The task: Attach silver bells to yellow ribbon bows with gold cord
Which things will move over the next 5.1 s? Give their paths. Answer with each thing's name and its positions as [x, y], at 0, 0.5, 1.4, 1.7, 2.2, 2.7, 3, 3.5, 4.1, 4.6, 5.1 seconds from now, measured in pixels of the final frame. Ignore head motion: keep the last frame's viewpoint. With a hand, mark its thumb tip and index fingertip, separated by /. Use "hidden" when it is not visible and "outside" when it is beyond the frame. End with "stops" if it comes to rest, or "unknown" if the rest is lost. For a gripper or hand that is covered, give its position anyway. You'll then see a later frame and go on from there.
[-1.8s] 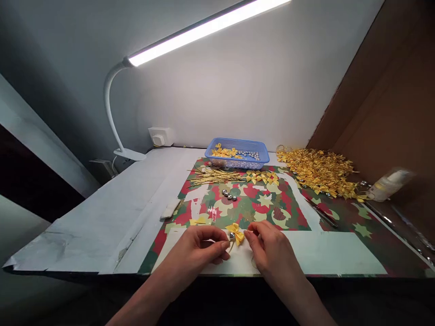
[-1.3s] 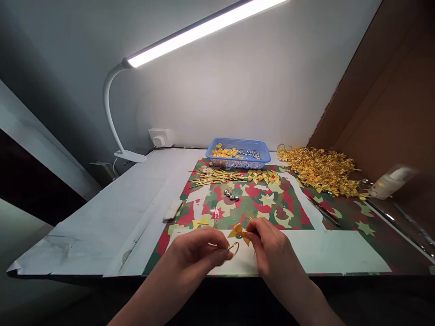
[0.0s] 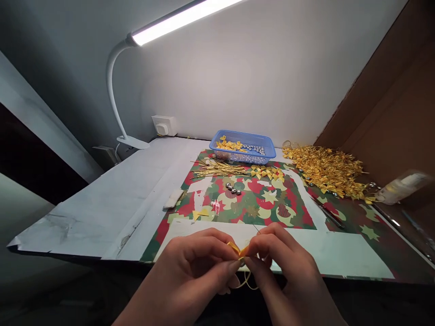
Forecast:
yellow ribbon bow with silver bell and gold cord loop: [240, 252] [238, 248] [239, 246] [236, 241] [233, 238] [234, 239] [235, 241] [233, 245] [232, 249] [231, 255] [233, 256]
sewing needle with thread: [258, 231] [255, 231] [254, 228] [258, 236] [239, 250] [239, 249] [239, 245] [239, 250] hidden hidden hidden
left hand: [247, 265]/[249, 283] [239, 256]/[241, 273] [236, 248]/[238, 263] [235, 242]/[237, 254] [229, 240]/[231, 247] [230, 240]/[231, 250] [230, 242]/[232, 252] [233, 243]/[233, 257] [231, 250]/[227, 260] [230, 259]/[226, 266] [234, 264]/[230, 274]
right hand: [253, 256]/[250, 268] [251, 253]/[248, 266] [264, 232]/[248, 229] [265, 246]/[259, 226] [251, 262]/[240, 260] [252, 261]/[239, 259] [253, 257]/[238, 256] [251, 254]/[237, 256] [252, 259]/[237, 256] [251, 261]/[236, 265] [249, 260]/[236, 269]

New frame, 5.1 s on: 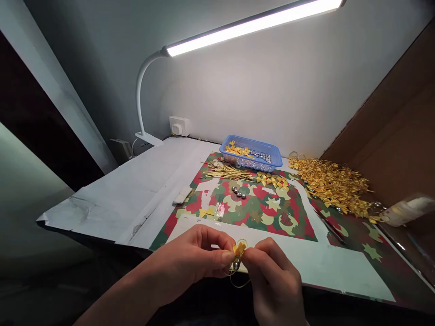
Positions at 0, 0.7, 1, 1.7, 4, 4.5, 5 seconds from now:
yellow ribbon bow with silver bell and gold cord loop: [239, 252] [240, 252] [241, 251] [243, 249] [218, 215] [222, 228] [235, 239]
left hand: [241, 257]/[236, 266] [243, 256]/[239, 267] [243, 258]/[238, 267] [247, 251]/[243, 263] [214, 221]/[215, 230] [220, 230]/[213, 244] [234, 238]/[231, 256]

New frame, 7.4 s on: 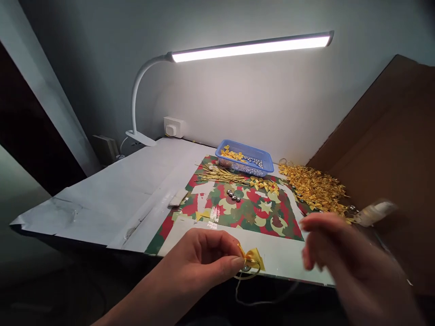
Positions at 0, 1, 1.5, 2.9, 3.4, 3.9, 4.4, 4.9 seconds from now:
yellow ribbon bow with silver bell and gold cord loop: [251, 259] [246, 242] [249, 256] [247, 250] [248, 249] [250, 248] [251, 249] [249, 254]
left hand: [248, 259]/[243, 271] [243, 247]/[248, 259] [248, 260]/[247, 263] [251, 245]/[244, 244] [252, 245]/[245, 243] [255, 244]/[249, 242] [254, 248]/[249, 248] [252, 248]/[245, 249]

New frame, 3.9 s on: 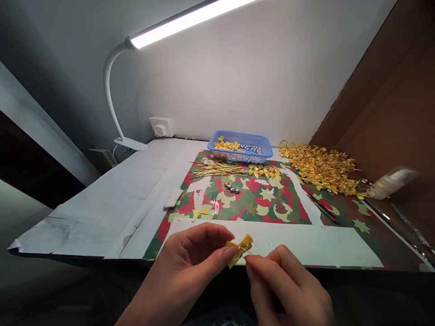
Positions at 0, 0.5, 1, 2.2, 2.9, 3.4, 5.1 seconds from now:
yellow ribbon bow with silver bell and gold cord loop: [240, 249] [243, 250] [242, 254] [244, 251] [247, 254] [246, 253] [238, 240]
left hand: [245, 244]/[239, 242] [245, 249]/[241, 248] [243, 249]/[237, 250] [244, 246]/[239, 248] [249, 252]/[243, 255] [249, 249]/[244, 253] [239, 239]/[229, 243]
right hand: [256, 268]/[246, 272] [256, 264]/[246, 268] [257, 257]/[248, 275] [256, 255]/[243, 265] [251, 256]/[248, 271] [254, 256]/[263, 251] [247, 268]/[244, 263]

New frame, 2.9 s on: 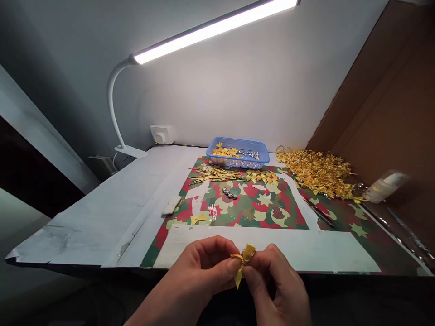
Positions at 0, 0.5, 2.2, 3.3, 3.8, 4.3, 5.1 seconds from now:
yellow ribbon bow with silver bell and gold cord loop: [243, 260] [243, 259] [234, 245] [226, 243] [230, 241] [225, 252] [237, 255]
left hand: [245, 258]/[239, 260] [245, 254]/[240, 259] [234, 244]/[225, 249] [218, 243]/[219, 247] [213, 243]/[220, 251] [223, 245]/[216, 250] [233, 256]/[237, 262]
right hand: [247, 262]/[244, 277] [251, 262]/[259, 257] [242, 273]/[240, 269] [248, 258]/[241, 247] [231, 281]/[223, 302] [260, 262]/[253, 256] [242, 248]/[249, 278]

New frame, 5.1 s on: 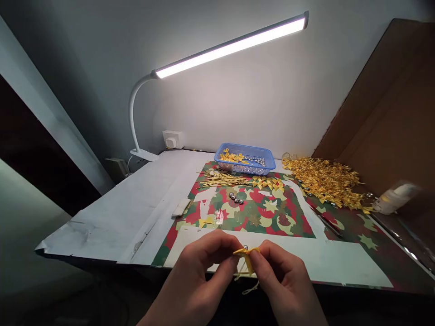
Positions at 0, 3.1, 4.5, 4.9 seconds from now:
yellow ribbon bow with silver bell and gold cord loop: [246, 255] [222, 226] [237, 253] [239, 252]
left hand: [242, 256]/[246, 262] [226, 231]/[224, 238] [237, 243]/[233, 260] [242, 253]/[245, 266]
right hand: [251, 249]/[257, 279] [245, 293]/[239, 290] [250, 256]/[238, 260] [247, 254]/[235, 249]

